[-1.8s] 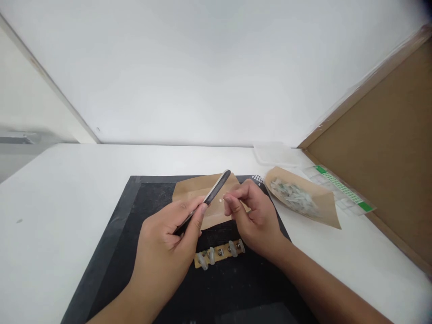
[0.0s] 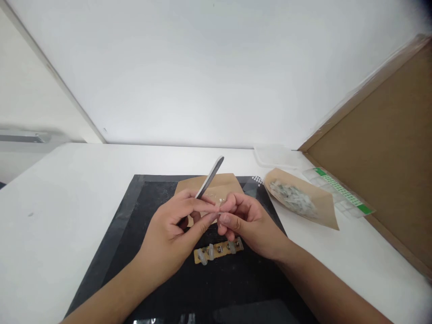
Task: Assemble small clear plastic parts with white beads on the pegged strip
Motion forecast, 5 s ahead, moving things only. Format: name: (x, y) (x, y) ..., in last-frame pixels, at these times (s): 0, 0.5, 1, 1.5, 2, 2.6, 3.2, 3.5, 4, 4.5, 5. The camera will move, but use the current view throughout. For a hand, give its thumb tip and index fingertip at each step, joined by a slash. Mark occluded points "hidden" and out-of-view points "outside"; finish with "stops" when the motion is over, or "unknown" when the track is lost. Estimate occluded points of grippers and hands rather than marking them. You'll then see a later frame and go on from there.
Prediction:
black nail file: (198, 196) (197, 200) (200, 191) (207, 209) (205, 211) (205, 208) (208, 211) (203, 212) (204, 209) (207, 209) (203, 209)
clear plastic nail tip: (219, 213) (219, 215) (229, 201) (223, 202) (219, 204) (218, 201) (224, 194) (215, 204) (217, 200) (222, 194) (217, 197)
left hand: (212, 213)/(219, 213) (210, 214)/(222, 213) (195, 205)/(198, 170) (206, 214)/(217, 203) (209, 212)/(221, 203) (208, 214)/(218, 207) (209, 214)/(212, 235) (208, 213)/(208, 239) (208, 212)/(203, 244) stops
right hand: (219, 217)/(224, 217) (222, 220)/(226, 218) (232, 203)/(238, 210) (228, 201)/(232, 210) (223, 204)/(224, 215) (224, 199)/(224, 210) (226, 196)/(229, 208) (222, 198)/(225, 211) stops

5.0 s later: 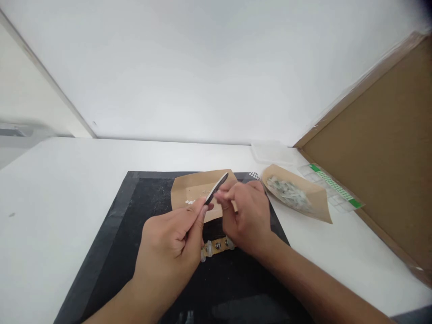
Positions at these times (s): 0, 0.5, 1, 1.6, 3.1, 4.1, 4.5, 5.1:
black nail file: (203, 206) (205, 203) (173, 183) (160, 197) (171, 190) stops
clear plastic nail tip: (217, 193) (210, 203) (216, 200) (215, 214) (215, 216) (214, 215) stops
left hand: (208, 211)/(206, 241) (205, 210)/(210, 230) (175, 188)/(176, 177) (161, 190)/(160, 191) (211, 208)/(219, 218) (213, 211)/(216, 213) (213, 214)/(216, 219) (210, 212)/(212, 222)
right hand: (222, 192)/(227, 205) (220, 194)/(224, 208) (217, 199)/(224, 209) (218, 215)/(227, 226) (226, 217)/(235, 238) (222, 213)/(233, 234) (222, 215)/(234, 237) (221, 216)/(229, 233)

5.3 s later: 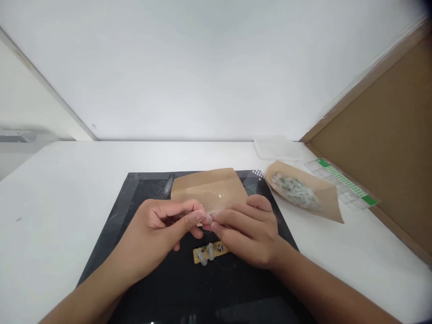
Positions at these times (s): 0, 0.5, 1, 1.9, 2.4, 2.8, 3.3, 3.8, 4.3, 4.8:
left hand: (206, 215)/(209, 224) (200, 204)/(204, 206) (206, 217)/(210, 212) (203, 217)/(216, 220) (201, 213)/(213, 213) (195, 206)/(201, 204) (206, 216)/(214, 212) (202, 216)/(213, 217) (201, 221)/(210, 217) (196, 209)/(199, 208)
right hand: (219, 220)/(225, 237) (220, 214)/(226, 232) (218, 215)/(228, 233) (218, 218)/(232, 234) stops

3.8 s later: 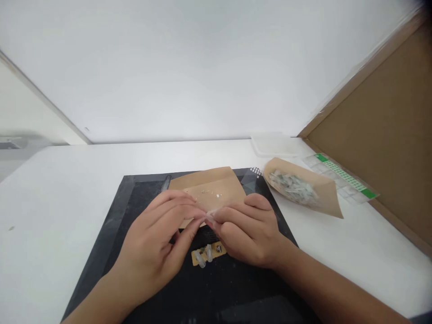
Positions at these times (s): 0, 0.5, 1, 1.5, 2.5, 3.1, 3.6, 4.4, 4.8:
left hand: (198, 218)/(209, 219) (198, 222)/(207, 218) (192, 210)/(195, 209) (197, 213)/(204, 210) (200, 220)/(209, 218) (196, 216)/(204, 217) (206, 223)/(213, 218) (209, 223)/(208, 210) (208, 223)/(205, 211)
right hand: (213, 219)/(230, 238) (215, 220)/(229, 237) (214, 220)/(231, 236) (216, 220)/(229, 235) (213, 225)/(228, 241) (212, 222)/(228, 236) (217, 221)/(226, 234) (205, 235)/(219, 212) (207, 225)/(219, 217)

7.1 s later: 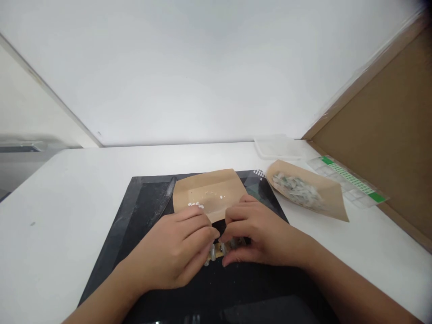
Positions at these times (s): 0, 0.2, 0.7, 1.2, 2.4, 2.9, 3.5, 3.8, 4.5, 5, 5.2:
left hand: (208, 242)/(219, 241) (212, 249)/(215, 255) (215, 252)/(224, 252) (217, 255)/(221, 251) (215, 256)/(220, 256) (217, 260)/(217, 258) (218, 262)/(215, 257) (218, 259)/(218, 256) (218, 259)/(220, 257) (223, 264)/(228, 257) (224, 256)/(223, 257)
right hand: (224, 270)/(224, 244) (223, 267)/(225, 244) (223, 264)/(228, 244) (222, 266)/(228, 245) (224, 262)/(229, 249) (223, 258)/(231, 246) (225, 259)/(232, 246) (224, 261)/(232, 248) (224, 260)/(232, 248) (230, 267)/(233, 245) (232, 252)/(234, 234)

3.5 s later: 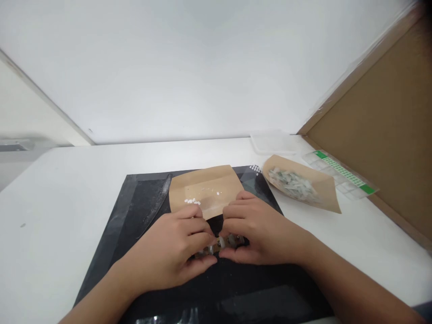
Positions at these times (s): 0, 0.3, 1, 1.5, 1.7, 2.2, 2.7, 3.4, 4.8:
left hand: (216, 256)/(213, 251) (216, 254)/(215, 250) (216, 253)/(217, 251) (220, 258)/(225, 251) (222, 250)/(221, 252) (227, 246)/(216, 254) (226, 243)/(213, 255) (224, 243)/(215, 253) (226, 250)/(222, 239)
right hand: (222, 254)/(229, 241) (222, 255)/(229, 242) (222, 255)/(229, 242) (228, 260)/(231, 239) (229, 246)/(232, 229) (230, 236)/(232, 220) (233, 239)/(235, 223) (237, 240)/(237, 224) (237, 235)/(234, 224)

